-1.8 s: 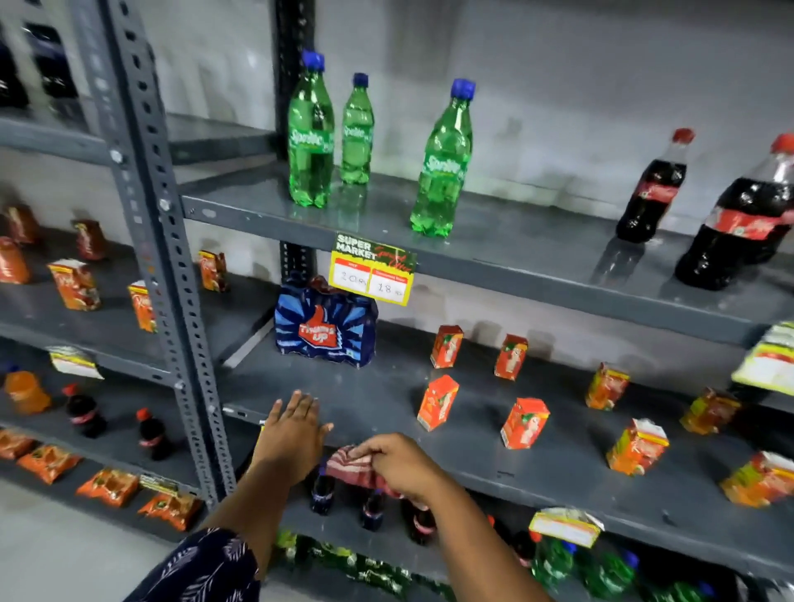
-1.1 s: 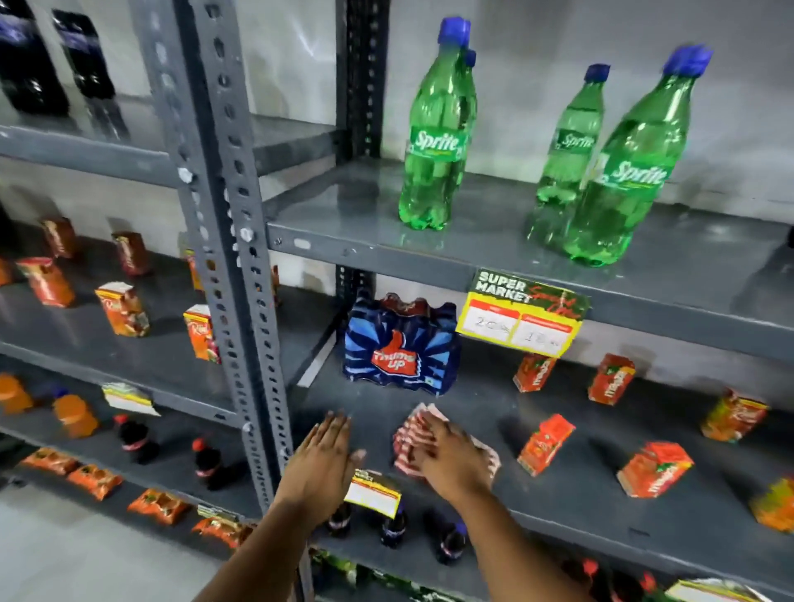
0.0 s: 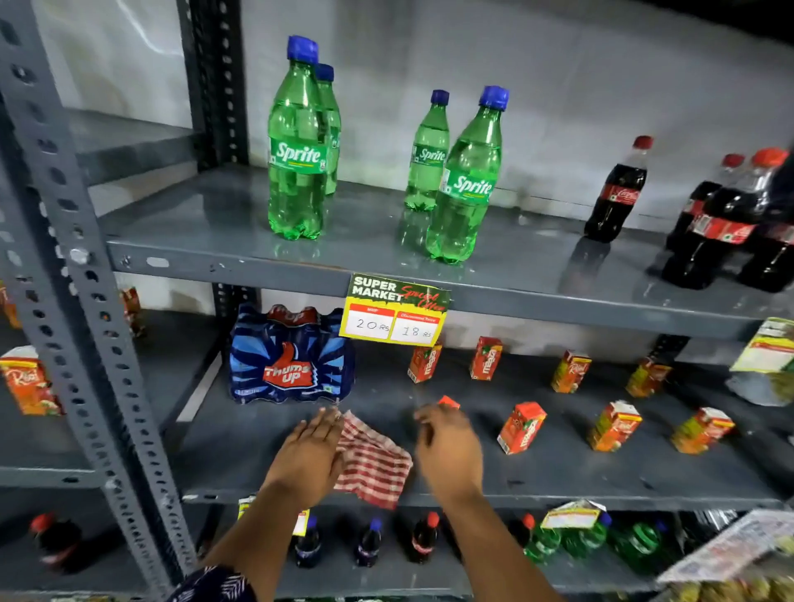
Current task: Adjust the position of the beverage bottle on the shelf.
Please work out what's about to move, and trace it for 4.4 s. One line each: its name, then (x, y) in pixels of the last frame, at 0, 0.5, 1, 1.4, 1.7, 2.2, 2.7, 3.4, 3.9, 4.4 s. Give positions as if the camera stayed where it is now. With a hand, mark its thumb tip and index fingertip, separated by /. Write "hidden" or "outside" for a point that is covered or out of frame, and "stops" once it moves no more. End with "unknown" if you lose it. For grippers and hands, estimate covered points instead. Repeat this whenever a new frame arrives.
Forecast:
red and white checked cloth: (367, 460) (367, 460) (372, 453) (373, 448) stops
small orange Maaza carton: (447, 407) (434, 425) (443, 419) (444, 422) (444, 422) (444, 422) (444, 422) (436, 413) stops
small orange Maaza carton: (424, 362) (424, 362) (424, 362) (424, 362) (424, 362) (431, 359) (442, 356) (442, 356) (434, 358) (431, 360)
left hand: (346, 445)/(341, 408) (359, 448)/(328, 410) (368, 439)/(339, 414) stops
right hand: (426, 429)/(415, 416) (438, 464)/(439, 412) (430, 439)/(448, 415) (478, 377)/(469, 350) (432, 354)/(433, 330) (431, 344)/(435, 335) (452, 414)/(444, 388) (442, 422)/(432, 390) (437, 360)/(443, 335) (437, 358)/(433, 338)

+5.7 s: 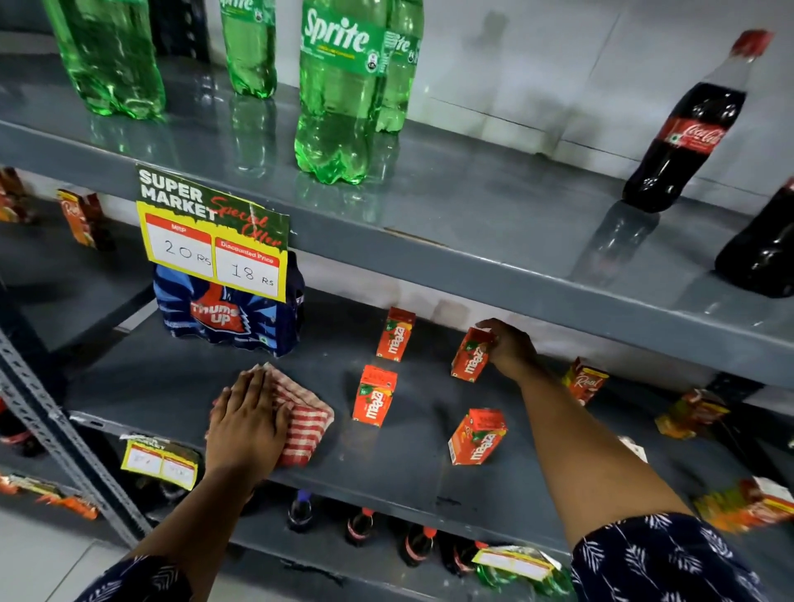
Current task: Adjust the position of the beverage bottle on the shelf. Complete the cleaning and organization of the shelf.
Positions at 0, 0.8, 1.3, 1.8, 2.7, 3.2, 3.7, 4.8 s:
red and white checked cloth: (295, 416) (293, 418) (295, 418) (295, 418) (313, 452) (419, 512) (491, 521) outside
small orange Maaza carton: (476, 437) (475, 434) (468, 424) (464, 424) (464, 424) (464, 424) (464, 424) hidden
left hand: (282, 402)/(260, 369) (281, 404)/(261, 372) (281, 406)/(261, 374) (283, 403)/(262, 372) (283, 446)/(285, 406) (309, 499)/(310, 424) (359, 477)/(331, 409) (654, 258)/(562, 194)
right hand: (485, 345)/(478, 326) (475, 437)/(470, 404) (464, 427)/(466, 394) (458, 369)/(466, 359) (323, 477)/(308, 443) (444, 527)/(417, 486) (539, 527)/(492, 485) outside

